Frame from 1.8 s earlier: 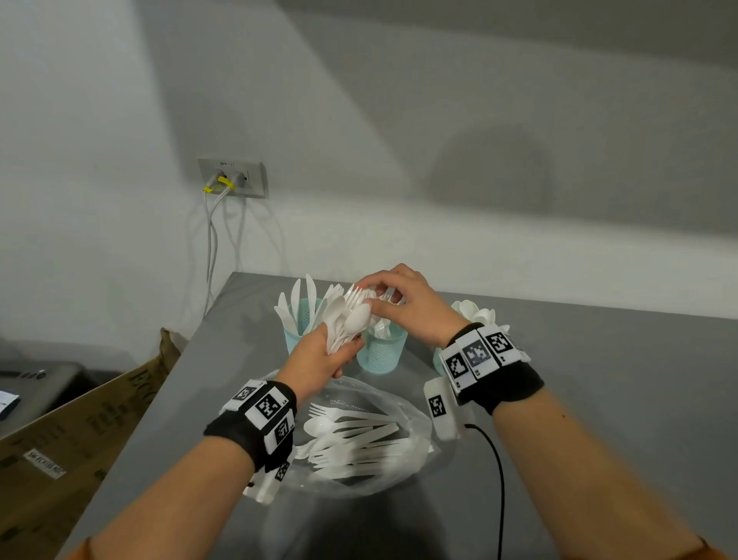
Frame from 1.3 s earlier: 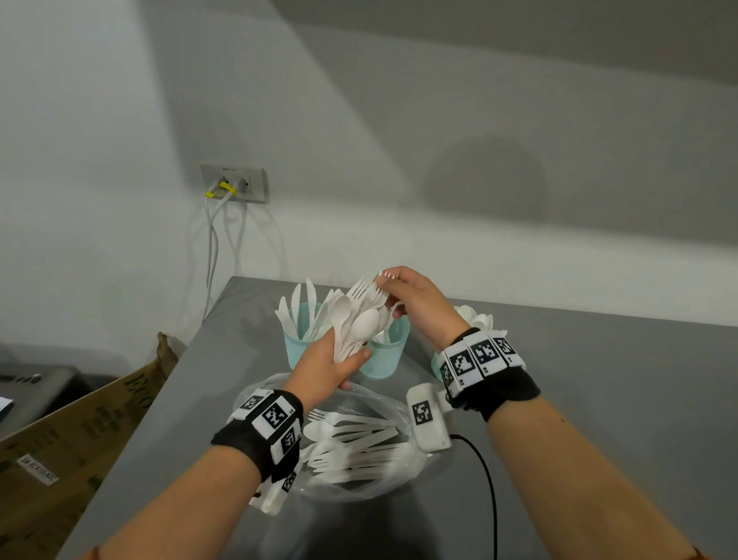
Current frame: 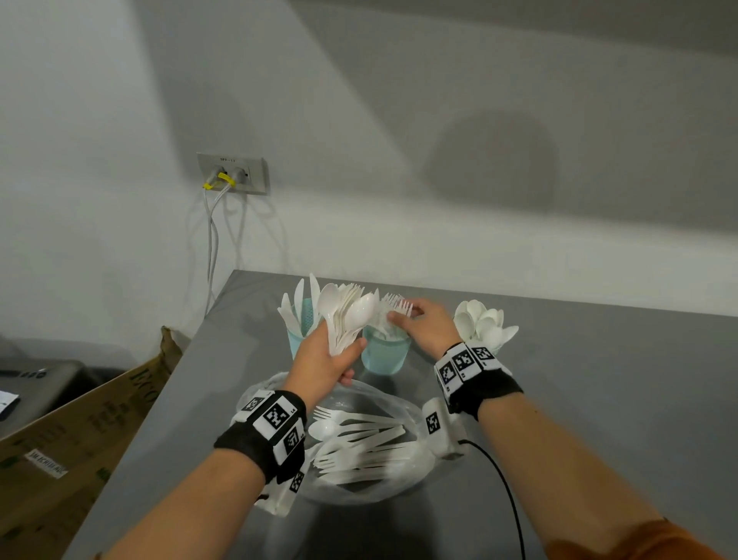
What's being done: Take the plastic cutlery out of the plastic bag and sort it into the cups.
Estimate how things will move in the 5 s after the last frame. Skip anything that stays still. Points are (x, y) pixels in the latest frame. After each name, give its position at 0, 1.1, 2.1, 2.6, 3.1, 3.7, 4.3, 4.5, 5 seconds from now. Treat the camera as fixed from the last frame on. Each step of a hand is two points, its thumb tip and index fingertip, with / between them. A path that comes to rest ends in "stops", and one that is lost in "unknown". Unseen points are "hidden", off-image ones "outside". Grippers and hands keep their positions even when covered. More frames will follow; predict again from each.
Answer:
bunch of white plastic spoons and forks: (345, 318) (360, 329) (377, 329) (343, 306) (343, 300) (353, 299) (490, 312) (520, 306) (495, 320)
white plastic fork: hidden (431, 255) (435, 252) (470, 282) (415, 261) hidden hidden hidden hidden
white plastic fork: hidden hidden (390, 285) (411, 290) (415, 273) (390, 312) hidden hidden hidden
left hand: (365, 337)/(356, 329) (367, 346)/(362, 334) (382, 347)/(377, 337) (352, 325)/(344, 312) (356, 317)/(346, 303) (364, 319)/(356, 304) (483, 363)/(473, 336) (462, 366)/(462, 333) (472, 347)/(466, 340)
right hand: (388, 312)/(393, 312) (432, 219)/(420, 219) (400, 248)/(399, 254) (424, 261)/(423, 265) (418, 230)/(400, 229) (399, 313)/(380, 286) (470, 302)/(471, 317) (500, 296)/(499, 314) (470, 329)/(485, 337)

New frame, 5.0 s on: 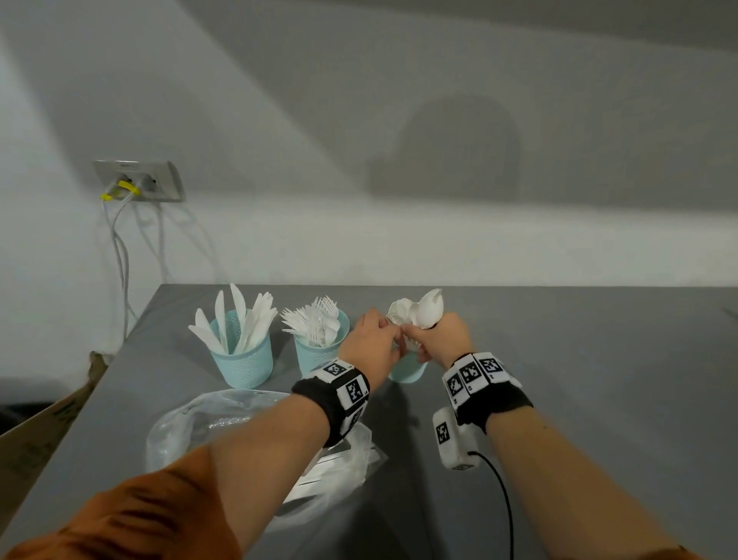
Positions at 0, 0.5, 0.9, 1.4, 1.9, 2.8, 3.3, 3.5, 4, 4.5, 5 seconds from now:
bunch of white plastic spoons and forks: (424, 315) (406, 320) hidden hidden hidden hidden hidden hidden hidden hidden hidden
bunch of mixed white plastic cutlery: (323, 473) (323, 473) (323, 473) (280, 459) (275, 456) (274, 381) (269, 367) (262, 382) (270, 413) (241, 367) (248, 355)
left hand: (404, 345)/(400, 338) (395, 341)/(395, 332) (274, 398)/(288, 393) (202, 496)/(200, 429) (198, 501)/(193, 421) (235, 465)/(219, 410) (279, 416)/(271, 371) (274, 429)/(267, 392) (282, 439)/(283, 416) (253, 404)/(245, 356) (246, 397)/(241, 358)
right hand: (401, 327)/(415, 334) (414, 327)/(411, 312) (336, 374)/(328, 371) (299, 494)/(295, 428) (301, 486)/(288, 434) (259, 415)/(259, 392) (220, 404)/(231, 372) (236, 363)/(247, 326) (263, 379)/(244, 376) (238, 351)/(235, 348) (241, 301)/(239, 288)

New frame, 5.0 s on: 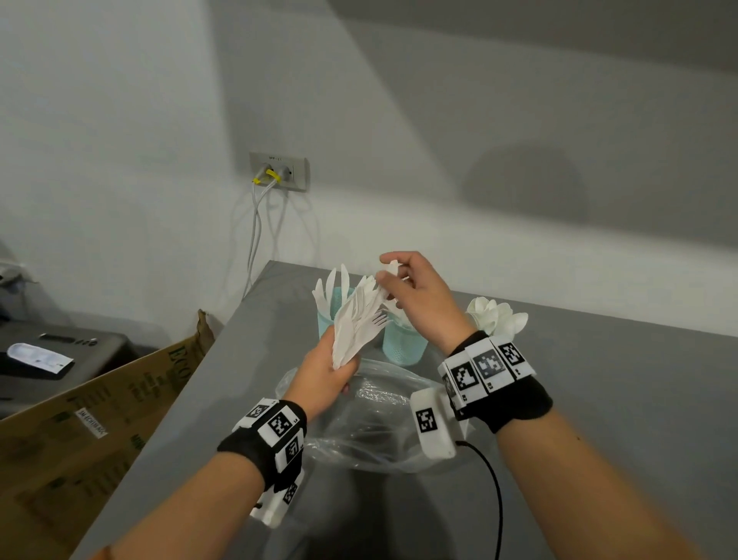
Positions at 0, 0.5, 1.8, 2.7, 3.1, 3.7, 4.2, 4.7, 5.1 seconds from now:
bunch of mixed white plastic cutlery: (357, 322) (338, 311) (297, 280) (312, 284) (323, 287) (316, 283) (310, 285) (353, 283) (380, 300)
white plastic knife: (384, 283) (429, 217) (358, 270) hidden hidden hidden hidden hidden hidden
white plastic knife: hidden hidden hidden hidden hidden (360, 220) (356, 289) hidden hidden
left hand: (357, 355)/(356, 321) (345, 337)/(338, 323) (320, 292)/(311, 295) (325, 296)/(310, 298) (335, 300)/(322, 297) (333, 302)/(329, 294) (325, 297)/(320, 292) (357, 307)/(359, 294) (402, 318)/(393, 306)
right hand: (380, 269)/(378, 259) (415, 206)/(397, 218) (340, 270)/(353, 264) (325, 260)/(328, 251) (319, 271)/(329, 269) (382, 181)/(390, 191) (354, 290)/(359, 295) (335, 295)/(353, 279) (396, 284)/(389, 309)

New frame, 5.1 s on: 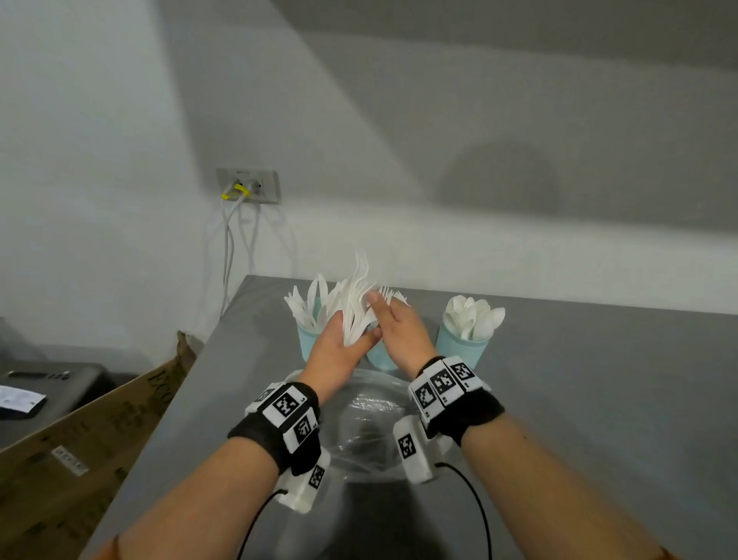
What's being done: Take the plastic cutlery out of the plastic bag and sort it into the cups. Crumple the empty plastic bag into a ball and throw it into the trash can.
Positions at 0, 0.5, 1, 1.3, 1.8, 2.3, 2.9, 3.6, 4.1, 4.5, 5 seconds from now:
clear plastic bag: (363, 425) (363, 425) (363, 425) (363, 425) (363, 425) (363, 425) (363, 425) (362, 420) (367, 439) (369, 434) (367, 405)
bunch of mixed white plastic cutlery: (356, 308) (406, 303) (413, 294) (423, 287) (405, 302) (392, 311) hidden hidden hidden hidden hidden
white plastic spoon: hidden hidden (381, 285) (380, 288) (378, 297) (374, 295) (394, 314) (461, 323) hidden hidden hidden
left hand: (380, 325)/(370, 313) (388, 311)/(396, 324) (383, 301)/(388, 307) (380, 305)/(382, 314) (384, 334)/(370, 315) (384, 334)/(371, 317) (388, 345)/(381, 329) (297, 407)/(275, 390) (284, 407)/(281, 411) (288, 401)/(305, 397) (248, 403)/(239, 382)
right hand: (371, 291)/(367, 317) (385, 298)/(382, 316) (393, 300)/(387, 305) (411, 283)/(411, 301) (396, 309)/(403, 325) (403, 317)/(391, 297) (409, 296)/(412, 297) (467, 323)/(459, 320) (426, 414)/(445, 421) (448, 440)/(427, 426) (488, 425)/(497, 413)

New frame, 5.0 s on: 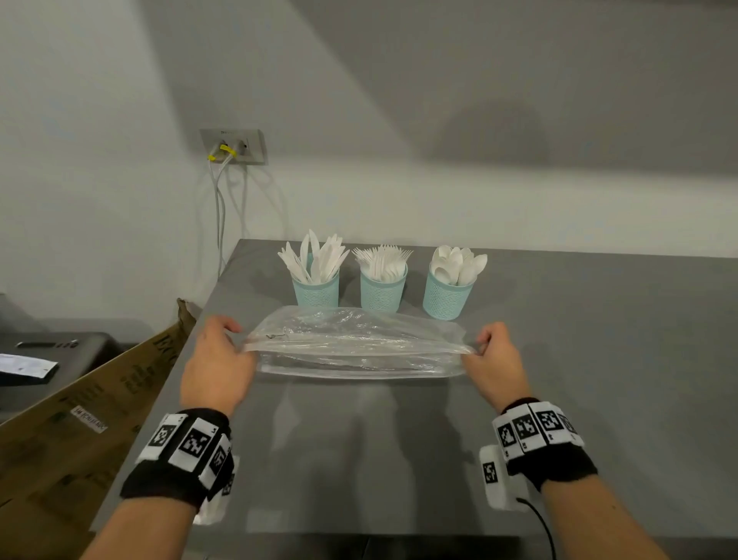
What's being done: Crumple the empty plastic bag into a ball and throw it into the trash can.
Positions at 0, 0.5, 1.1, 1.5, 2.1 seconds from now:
clear plastic bag: (360, 345) (359, 339) (359, 337) (353, 317) (363, 333)
left hand: (250, 343)/(241, 326) (282, 317)/(307, 313) (293, 349)/(290, 332) (327, 297)/(332, 296) (364, 332)/(343, 279)
right hand: (469, 354)/(476, 343) (440, 360)/(422, 320) (414, 328)/(430, 323) (383, 344)/(386, 338) (383, 289)/(385, 282)

